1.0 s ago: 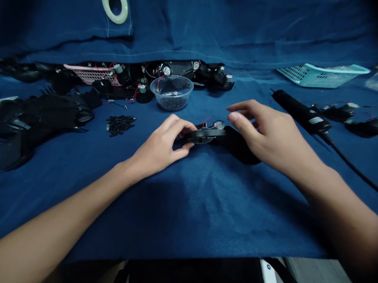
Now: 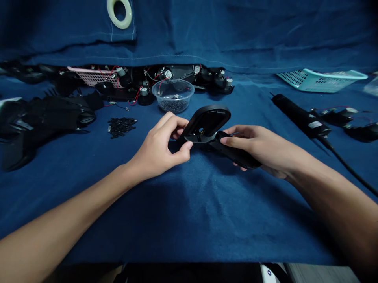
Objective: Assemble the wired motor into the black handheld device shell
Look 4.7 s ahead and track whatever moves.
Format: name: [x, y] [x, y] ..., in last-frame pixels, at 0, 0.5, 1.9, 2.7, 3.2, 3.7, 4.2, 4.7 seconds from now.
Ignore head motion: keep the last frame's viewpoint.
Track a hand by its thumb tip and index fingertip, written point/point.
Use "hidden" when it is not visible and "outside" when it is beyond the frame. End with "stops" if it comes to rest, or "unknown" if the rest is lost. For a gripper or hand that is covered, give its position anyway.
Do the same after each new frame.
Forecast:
black device shell with battery compartment: [202, 127] [202, 135] [202, 134] [192, 144] [196, 145] [202, 139] [194, 136] [190, 131]
black cover with wired motor: [235, 149] [238, 148] [240, 145] [224, 144] [218, 140] [223, 129] [216, 121] [203, 127]
left hand: [186, 143]/[189, 134] [185, 145]/[193, 134] [185, 145]/[191, 133] [174, 136]/[182, 128] [188, 132]/[192, 136] [193, 128]/[197, 127] [198, 132]/[193, 124] [199, 137]/[194, 123]
right hand: [219, 140]/[219, 140] [222, 134]/[224, 134] [225, 128]/[231, 133] [219, 133]/[225, 132] [215, 132]/[219, 132] [228, 121]/[224, 133] [214, 131]/[212, 129] [200, 147]/[203, 119]

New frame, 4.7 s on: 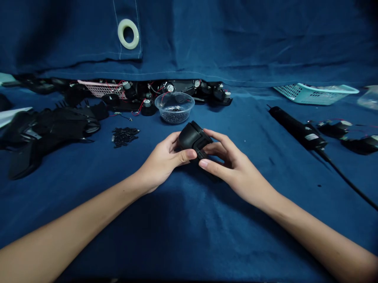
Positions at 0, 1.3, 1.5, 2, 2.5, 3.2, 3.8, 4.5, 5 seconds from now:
black device shell with battery compartment: [190, 143] [194, 147] [187, 140] [193, 139] [194, 140] [199, 152] [199, 157] [202, 155] [201, 159]
black cover with wired motor: [202, 143] [206, 153] [196, 146] [205, 151] [209, 146] [214, 148] [211, 156] [210, 146] [199, 147]
left hand: [199, 150]/[194, 135] [200, 143]/[195, 135] [186, 127]/[185, 134] [188, 151]/[184, 123] [193, 157]/[187, 124] [203, 175]/[204, 128] [204, 171]/[204, 140] [199, 163]/[208, 147] [196, 156]/[196, 145]
right hand: [200, 160]/[203, 131] [208, 156]/[207, 132] [198, 172]/[195, 143] [212, 152]/[205, 144] [214, 151]/[207, 145] [206, 165]/[198, 159] [199, 175]/[210, 175] [223, 128]/[202, 150] [213, 159]/[209, 148]

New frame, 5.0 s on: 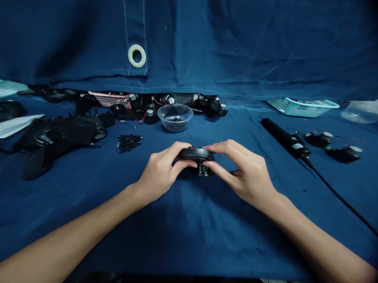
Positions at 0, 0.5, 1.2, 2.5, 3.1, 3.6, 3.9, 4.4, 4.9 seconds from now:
black device shell with battery compartment: [197, 164] [199, 156] [205, 147] [185, 142] stops
black cover with wired motor: [196, 153] [195, 148] [215, 155] [204, 152] stops
left hand: [193, 161]/[193, 152] [188, 156]/[188, 146] [200, 158]/[197, 146] [176, 137]/[197, 151] [177, 139]/[199, 148] [180, 141]/[196, 142] [180, 140]/[197, 142] [179, 140]/[201, 149] [180, 140]/[201, 150]
right hand: [207, 164]/[204, 154] [203, 161]/[202, 139] [207, 160]/[218, 123] [211, 154]/[213, 132] stops

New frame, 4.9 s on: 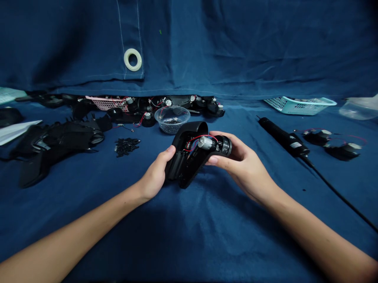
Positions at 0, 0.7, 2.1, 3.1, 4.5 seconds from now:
black device shell with battery compartment: [182, 148] [183, 149] [183, 148] [184, 157] [185, 161]
black cover with wired motor: [201, 156] [201, 156] [204, 159] [212, 165] [210, 169]
left hand: [176, 143]/[198, 152] [177, 145]/[196, 150] [174, 148]/[191, 150] [174, 154]/[190, 166] [185, 156]/[190, 155]
right hand: [209, 158]/[210, 135] [208, 158]/[210, 135] [216, 160]/[213, 130] [223, 152]/[213, 131] [217, 153]/[210, 135]

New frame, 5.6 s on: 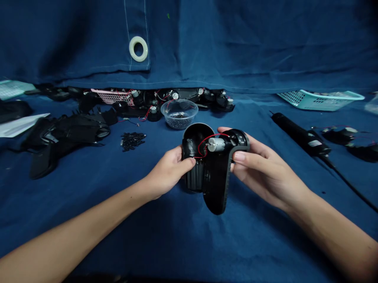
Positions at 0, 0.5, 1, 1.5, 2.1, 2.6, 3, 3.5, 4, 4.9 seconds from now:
black device shell with battery compartment: [195, 158] [201, 158] [207, 154] [210, 160] [208, 160] stops
black cover with wired motor: [220, 167] [225, 157] [233, 155] [226, 157] [229, 157] [227, 157] [225, 158] [224, 158] [220, 164] [215, 163]
left hand: [200, 158]/[203, 152] [199, 155]/[207, 148] [204, 154]/[207, 143] [210, 161]/[208, 153] [208, 162]/[208, 153] [209, 165]/[206, 145] [210, 167]/[206, 146] [208, 168]/[205, 146] [213, 173]/[207, 149] [211, 170]/[205, 144]
right hand: [229, 151]/[222, 131] [229, 152]/[228, 125] [243, 148]/[229, 122] [227, 156]/[225, 124] [234, 157]/[228, 123] [228, 156]/[224, 125] [225, 157]/[222, 127] [224, 159]/[221, 128] [218, 164]/[215, 132] [215, 158]/[216, 133]

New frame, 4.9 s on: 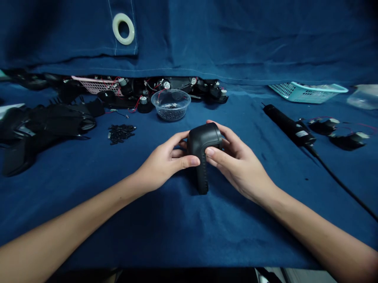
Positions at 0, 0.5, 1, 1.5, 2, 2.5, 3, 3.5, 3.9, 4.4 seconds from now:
black device shell with battery compartment: [198, 153] [196, 148] [194, 146] [194, 145] [193, 145] [195, 149] [195, 146] [194, 148] [195, 147] [193, 145]
black cover with wired motor: [207, 153] [205, 147] [205, 146] [204, 146] [204, 145] [205, 151] [204, 147] [203, 149] [204, 148] [208, 144]
left hand: [203, 160]/[197, 135] [203, 157]/[190, 137] [203, 158]/[190, 138] [200, 152]/[191, 135] [199, 151]/[190, 133] [201, 162]/[192, 139] [201, 156]/[192, 133] [199, 158]/[192, 136] [200, 156]/[193, 135] [196, 148]/[191, 131]
right hand: [206, 148]/[208, 123] [198, 152]/[189, 154] [191, 165]/[189, 149] [201, 155]/[191, 144] [201, 152]/[196, 146] [201, 163]/[196, 156] [200, 156]/[194, 147] [199, 160]/[194, 150] [200, 156]/[196, 150] [205, 151]/[198, 147]

